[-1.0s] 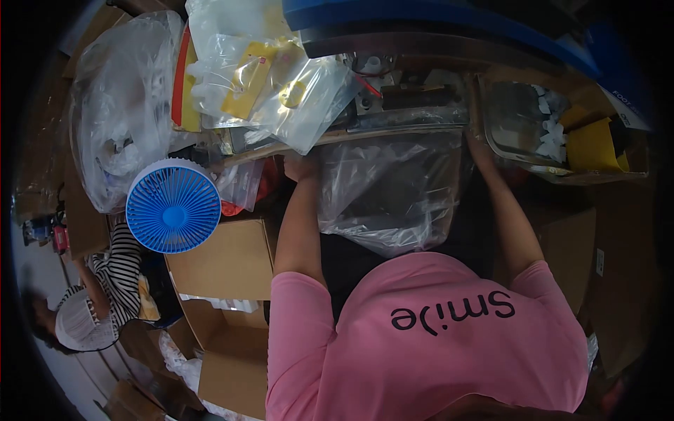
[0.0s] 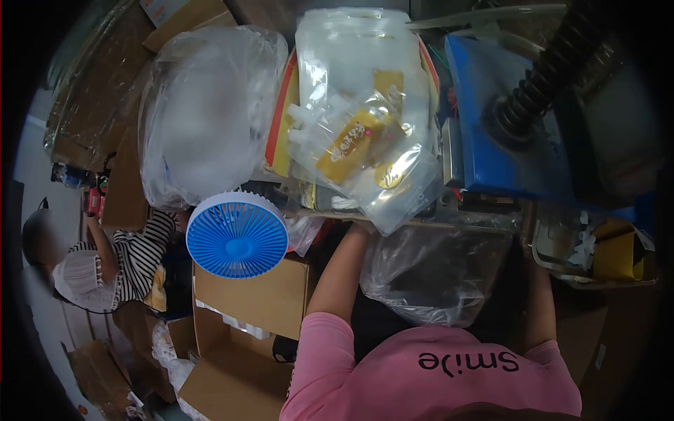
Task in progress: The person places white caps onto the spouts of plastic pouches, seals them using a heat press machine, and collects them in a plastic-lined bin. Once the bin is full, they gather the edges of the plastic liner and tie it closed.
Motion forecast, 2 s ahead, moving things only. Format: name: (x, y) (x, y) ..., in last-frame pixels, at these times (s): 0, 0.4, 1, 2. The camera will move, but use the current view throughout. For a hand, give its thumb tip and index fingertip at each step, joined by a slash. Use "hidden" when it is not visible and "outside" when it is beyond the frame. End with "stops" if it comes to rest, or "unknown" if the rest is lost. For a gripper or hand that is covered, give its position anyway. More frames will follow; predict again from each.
left hand: (395, 193)/(393, 189) (408, 182)/(406, 178) (404, 184)/(403, 181) (355, 188)/(288, 180)
right hand: (526, 225)/(537, 210) (530, 221)/(531, 208) (513, 241)/(518, 231) (505, 247)/(506, 241)

